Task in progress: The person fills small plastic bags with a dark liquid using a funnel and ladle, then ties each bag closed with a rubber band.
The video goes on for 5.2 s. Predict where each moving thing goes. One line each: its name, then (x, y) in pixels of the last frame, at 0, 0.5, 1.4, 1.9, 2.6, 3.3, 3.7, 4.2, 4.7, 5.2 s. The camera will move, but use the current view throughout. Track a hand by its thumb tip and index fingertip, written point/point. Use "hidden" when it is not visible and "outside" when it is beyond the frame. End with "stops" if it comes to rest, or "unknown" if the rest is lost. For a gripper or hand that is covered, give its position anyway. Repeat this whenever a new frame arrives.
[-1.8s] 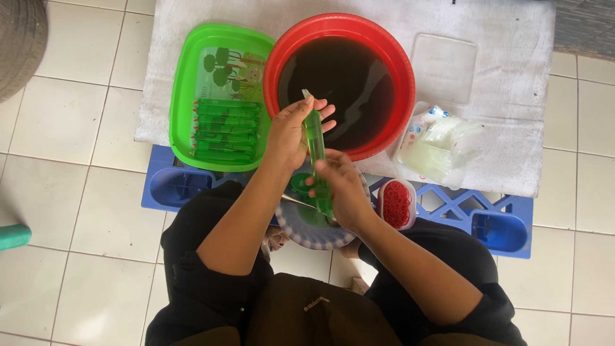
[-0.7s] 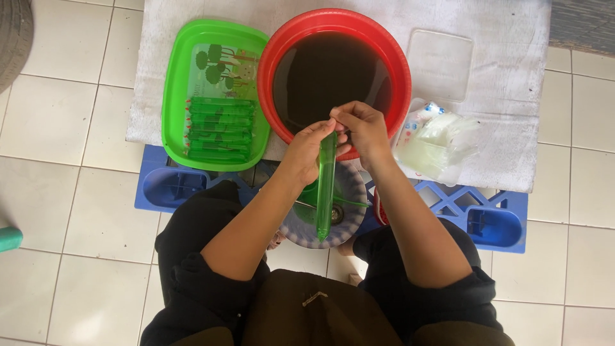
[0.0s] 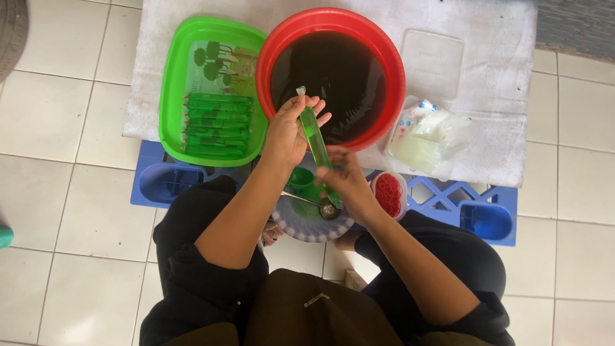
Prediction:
slim plastic bag of green liquid: (316, 142) (322, 157) (316, 157) (325, 163) (288, 166) (286, 176) (265, 172) (276, 172) (292, 173) (356, 57)
red rubber band: hidden hidden hidden (383, 160) (312, 124) (309, 129) (287, 130) (306, 128) (332, 124) (323, 143)
left hand: (302, 93)/(310, 102) (314, 103)/(320, 113) (323, 100)/(332, 103) (338, 107)/(349, 112) (295, 111)/(302, 116) (304, 124)/(311, 132) (272, 115)/(278, 122) (278, 102)/(273, 111) (306, 124)/(308, 138) (337, 125)/(332, 140)
right hand: (317, 170)/(329, 149) (336, 183)/(320, 183) (381, 193)/(378, 192) (389, 160)/(390, 156) (317, 121)/(316, 117) (317, 126)/(314, 122) (301, 140)/(297, 138) (293, 137)/(286, 153) (373, 110)/(372, 126) (334, 137)/(335, 154)

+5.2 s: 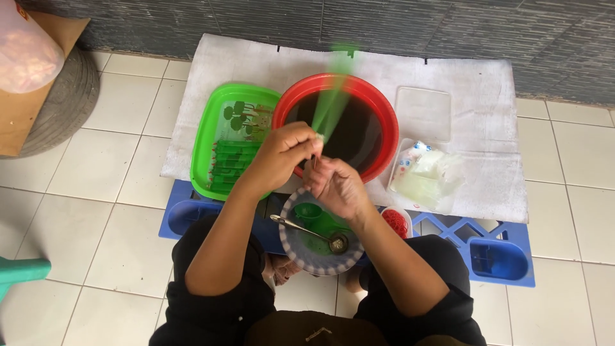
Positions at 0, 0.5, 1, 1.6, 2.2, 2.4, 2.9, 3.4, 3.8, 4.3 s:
slim plastic bag of green liquid: (332, 96) (316, 208) (308, 108) (329, 122) (349, 135) (343, 192) (314, 174) (311, 175) (300, 173) (295, 180)
red rubber band: (315, 161) (326, 148) hidden hidden hidden (313, 141) (306, 156) hidden hidden hidden
left hand: (323, 143)/(320, 155) (316, 145)/(314, 160) (316, 141)/(314, 155) (322, 145)/(314, 162) (313, 135)/(313, 149) (307, 141)/(305, 156) (296, 146)/(306, 150) (300, 147)/(305, 152) (297, 150)/(298, 155) (295, 151)/(293, 160)
right hand: (325, 158)/(326, 172) (340, 143)/(341, 152) (324, 152)/(324, 164) (339, 146)/(338, 158) (301, 182)/(293, 166) (317, 158)/(315, 143) (313, 151)/(313, 160) (321, 146)/(314, 145) (296, 164)/(292, 153) (295, 164)/(290, 164)

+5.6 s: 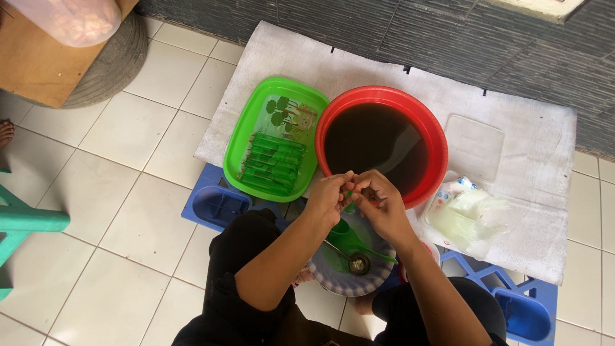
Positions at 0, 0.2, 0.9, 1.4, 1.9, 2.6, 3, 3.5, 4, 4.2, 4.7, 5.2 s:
slim plastic bag of green liquid: (349, 201) (347, 203) (355, 205) (360, 207) (365, 196) (362, 191) (366, 183) (372, 193) (367, 191) (377, 206) (374, 192) (374, 184)
red rubber band: hidden hidden hidden hidden (363, 172) (368, 178) (370, 178) (372, 177) (369, 187) (373, 187) (377, 186) (388, 181)
left hand: (353, 170)/(355, 176) (353, 168)/(357, 172) (357, 169)/(360, 173) (355, 169)/(359, 174) (360, 163)/(365, 169) (367, 164)/(371, 172) (369, 165)/(372, 171) (368, 164)/(369, 174) (365, 176)/(364, 189) (368, 178)/(369, 190) (376, 178)/(373, 189) (389, 192)/(387, 168)
right hand: (353, 193)/(354, 195) (348, 194)/(352, 192) (349, 194)/(356, 190) (352, 191)/(358, 192) (371, 171)/(374, 177) (366, 185)/(367, 185) (361, 191)/(371, 195) (388, 168)/(376, 177) (380, 188)/(370, 185) (376, 192)/(372, 185) (381, 188)/(380, 187) (389, 183)/(394, 184)

